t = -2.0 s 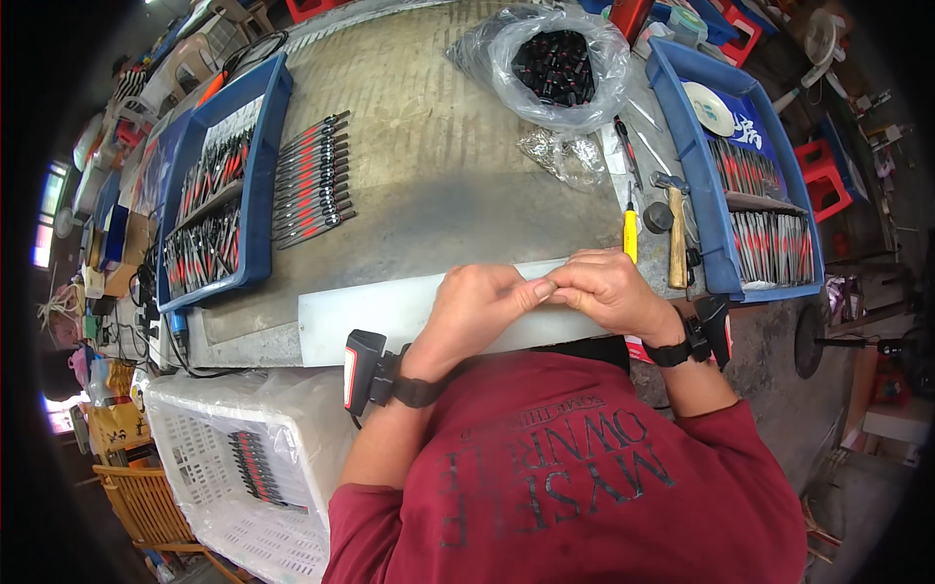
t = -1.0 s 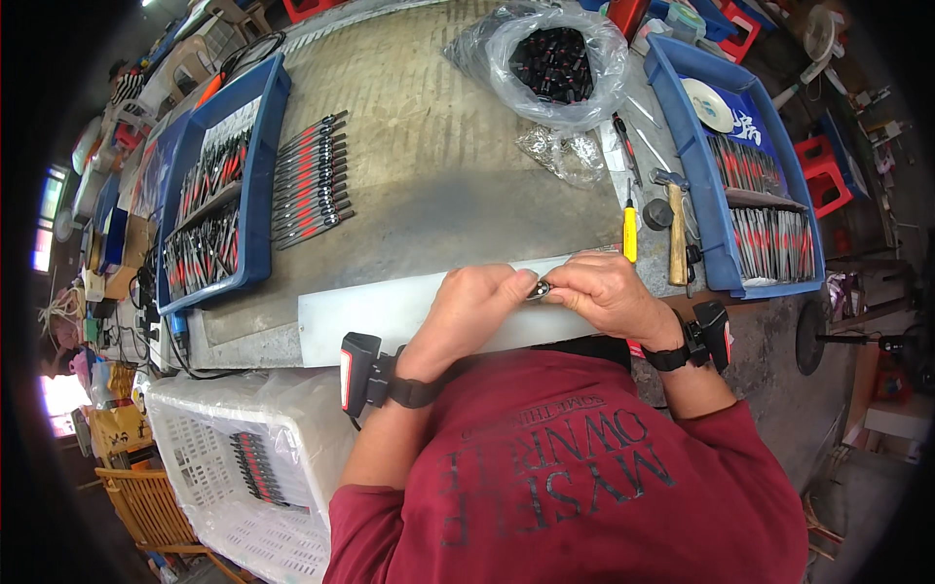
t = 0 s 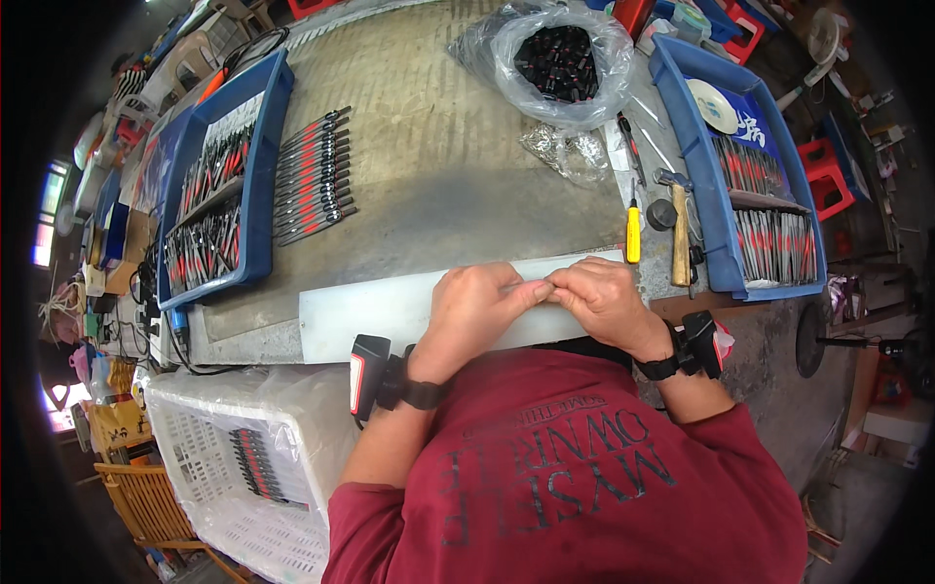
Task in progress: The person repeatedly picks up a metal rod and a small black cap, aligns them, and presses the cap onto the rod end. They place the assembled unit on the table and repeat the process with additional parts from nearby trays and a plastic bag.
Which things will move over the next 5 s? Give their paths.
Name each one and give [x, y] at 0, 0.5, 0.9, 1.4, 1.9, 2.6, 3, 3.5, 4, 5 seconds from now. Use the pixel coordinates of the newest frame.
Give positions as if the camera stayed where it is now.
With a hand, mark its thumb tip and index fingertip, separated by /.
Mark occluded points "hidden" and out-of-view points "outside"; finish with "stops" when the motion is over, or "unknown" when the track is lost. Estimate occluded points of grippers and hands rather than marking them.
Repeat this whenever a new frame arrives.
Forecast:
capped metal rod with red band: [545, 289] [542, 285] [538, 284] [543, 283] [543, 294] [542, 284] [536, 270] [532, 271] [524, 264] [323, 237]
left hand: [547, 291]/[513, 295] [542, 277]/[510, 290] [533, 267]/[508, 291] [540, 276]/[515, 290] [543, 292]/[508, 301] [540, 284]/[507, 287] [527, 264]/[511, 282] [532, 280]/[523, 275] [528, 276]/[518, 252] [344, 237]/[337, 228]
right hand: [548, 298]/[554, 290] [549, 291]/[554, 281] [548, 293]/[551, 278] [548, 292]/[550, 279] [546, 304]/[548, 288] [547, 289]/[547, 277] [551, 278]/[547, 261] [558, 267]/[555, 259] [558, 247]/[552, 242] [556, 282]/[549, 269]

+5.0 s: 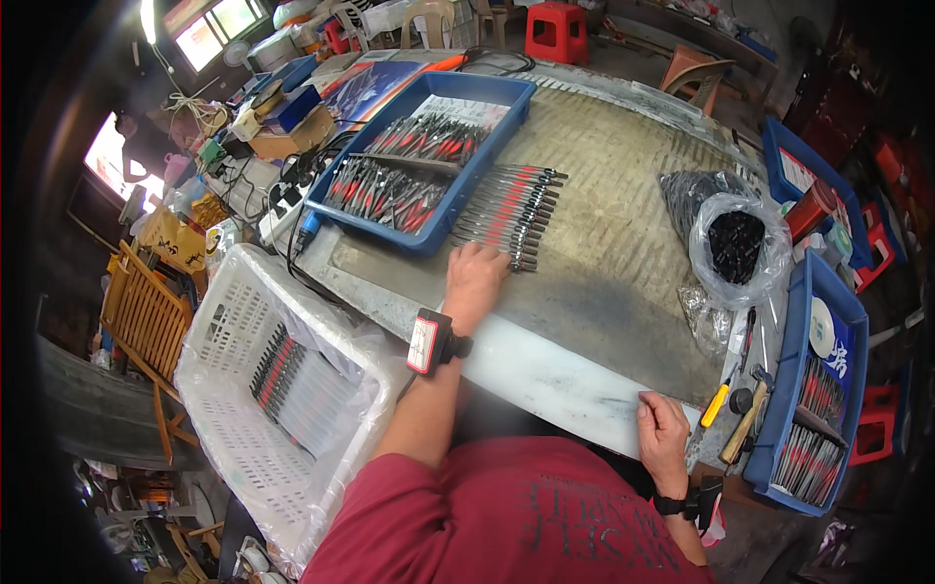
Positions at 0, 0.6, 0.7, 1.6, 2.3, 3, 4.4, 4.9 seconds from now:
left hand: [505, 273]/[505, 262] [496, 271]/[493, 261] [491, 271]/[488, 265] [488, 268]/[484, 268] [501, 211]/[495, 213] [423, 193]/[416, 193] [435, 179]/[427, 171] [592, 169]/[577, 172]

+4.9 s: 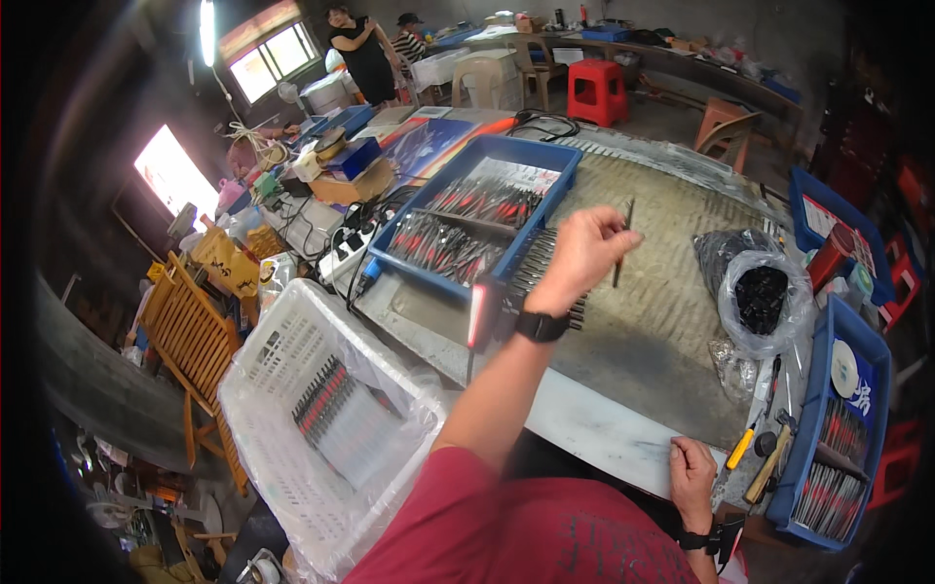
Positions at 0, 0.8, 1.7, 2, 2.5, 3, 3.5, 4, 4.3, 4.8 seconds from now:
metal rod with red band: [622, 244] [658, 393] [660, 411] [666, 416] [655, 402] [648, 405] [648, 406] [671, 428] [678, 436] [670, 433]
metal rod with red band: hidden hidden hidden hidden hidden hidden [814, 490] [779, 463] [693, 442] [679, 430]
left hand: [633, 236]/[619, 238] [673, 381]/[660, 381] [655, 426]/[677, 424] [661, 413]/[673, 406] [656, 409]/[662, 397] [653, 408]/[656, 398] [652, 407]/[658, 398] [675, 426]/[675, 428] [686, 425]/[693, 420] [678, 417]/[682, 418]
right hand: [674, 450]/[675, 444] [652, 442]/[649, 436] [677, 441]/[668, 459] [747, 439]/[740, 441] [802, 488]/[803, 487] [793, 496]/[799, 494] [814, 504]/[816, 494] [776, 475]/[775, 463] [695, 453]/[692, 435] [673, 446]/[677, 435]

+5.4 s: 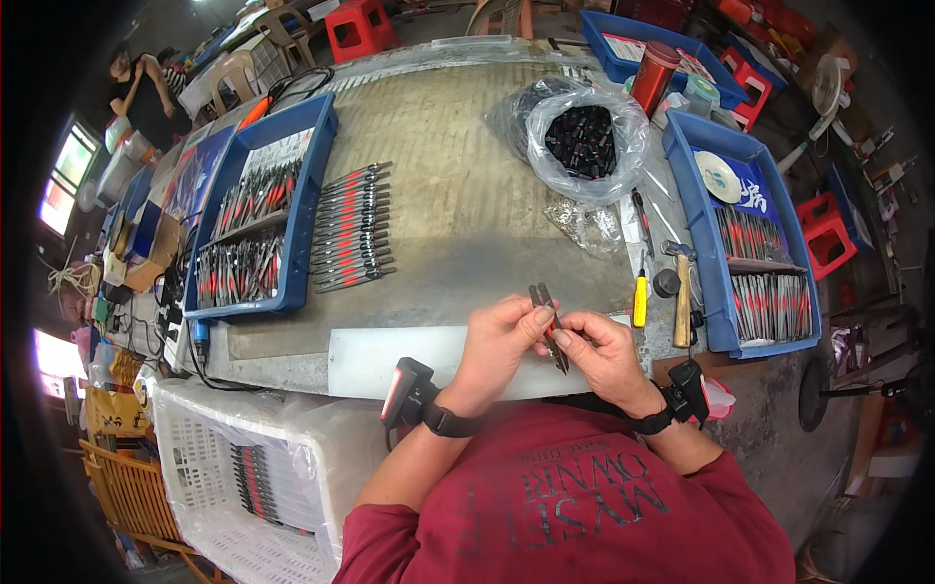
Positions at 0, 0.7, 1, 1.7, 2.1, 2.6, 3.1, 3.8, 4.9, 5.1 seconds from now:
metal rod with red band: [546, 330] [548, 332] [544, 332] [539, 334] [557, 340] [558, 321] [555, 309] [532, 321] stops
metal rod with red band: [554, 324] [552, 329] [548, 329] [544, 334] [560, 341] [561, 321] [558, 310] [535, 323] stops
left hand: [546, 310]/[556, 308] [550, 312]/[557, 313] [547, 310]/[549, 324] [545, 316]/[541, 335] [560, 350]/[543, 358] [557, 334]/[554, 326] [550, 321]/[549, 306] [530, 331]/[522, 322] stops
right hand: [557, 336]/[550, 330] [554, 337]/[545, 331] [551, 335]/[542, 330] [560, 341]/[555, 332] [567, 336]/[569, 333] [571, 309]/[576, 313] [563, 294]/[566, 312] [615, 153]/[618, 150] [607, 161]/[607, 153] [606, 172]/[604, 164]

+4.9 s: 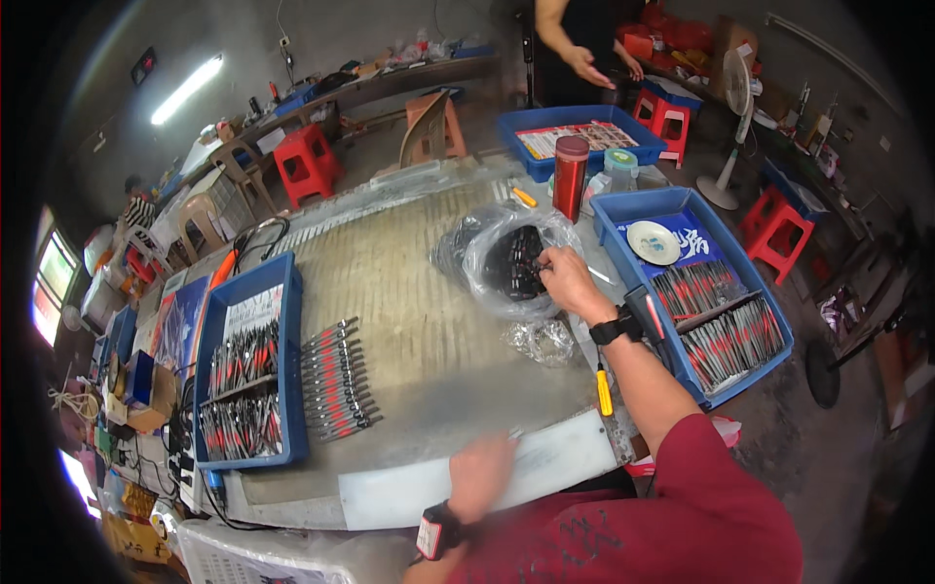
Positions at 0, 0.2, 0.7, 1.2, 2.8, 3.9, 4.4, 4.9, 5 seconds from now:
metal rod with red band: [510, 438] [511, 437] [513, 434] [515, 429] [526, 441] [543, 459] [538, 450] stops
metal rod with red band: [513, 439] [514, 438] [516, 435] [518, 431] [528, 443] [544, 460] [538, 451] stops
small black cap: [539, 264] [542, 277] [561, 343] [560, 401] [544, 432] [556, 455] [550, 444] stops
left hand: [512, 445]/[502, 441] [513, 444]/[503, 440] [515, 442]/[503, 438] [516, 440]/[507, 432] [528, 453]/[519, 441] [544, 471]/[536, 456] [535, 461]/[530, 445] stops
right hand: [545, 270]/[545, 262] [546, 284]/[543, 275] [553, 334]/[554, 333] [561, 382]/[558, 377] [553, 419]/[555, 428] [564, 459]/[558, 445] [562, 447]/[553, 430] [568, 437]/[556, 417] [569, 434]/[557, 417]

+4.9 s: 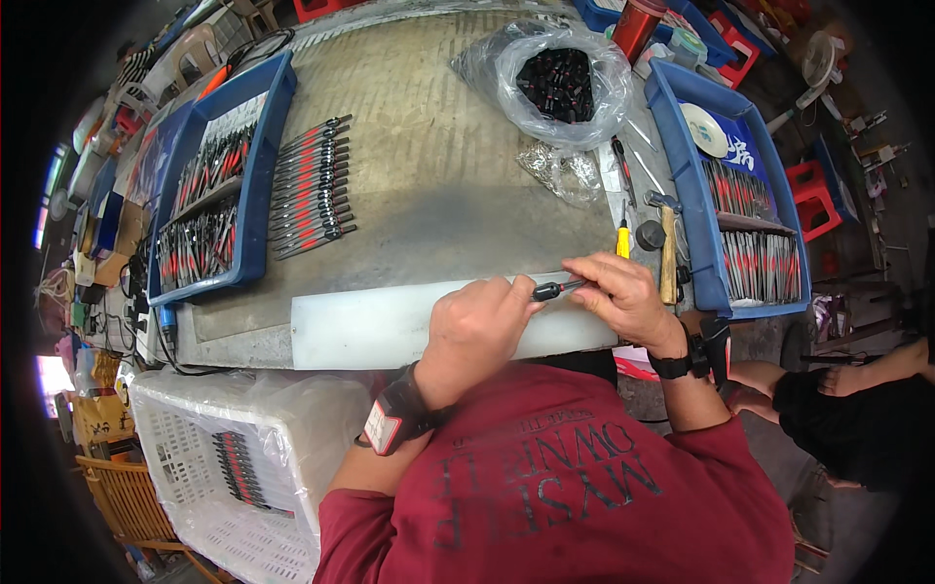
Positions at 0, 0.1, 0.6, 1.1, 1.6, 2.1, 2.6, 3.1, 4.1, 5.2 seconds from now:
metal rod with red band: [533, 295] [533, 295] [520, 287] [514, 289] stops
metal rod with red band: [533, 296] [533, 297] [520, 289] [514, 291] [514, 292] [516, 291] [518, 294] [519, 294] [513, 290] [512, 291]
small black cap: [546, 292] [546, 294] [529, 285] [522, 288] [523, 289] [524, 289] [526, 289] [527, 291] [519, 286] [520, 289]
left hand: [528, 306]/[526, 285] [529, 307]/[526, 286] [517, 299]/[511, 285] [512, 302]/[505, 289] [513, 303]/[501, 299] [513, 303]/[504, 293] stops
right hand: [575, 294]/[568, 264] [577, 291]/[568, 265] [587, 238]/[585, 227] [575, 183]/[575, 178] [564, 177]/[570, 180] [574, 177]/[576, 175] [545, 271]/[551, 270] [542, 280]/[549, 282] [580, 180]/[581, 176] [570, 174]/[572, 176]

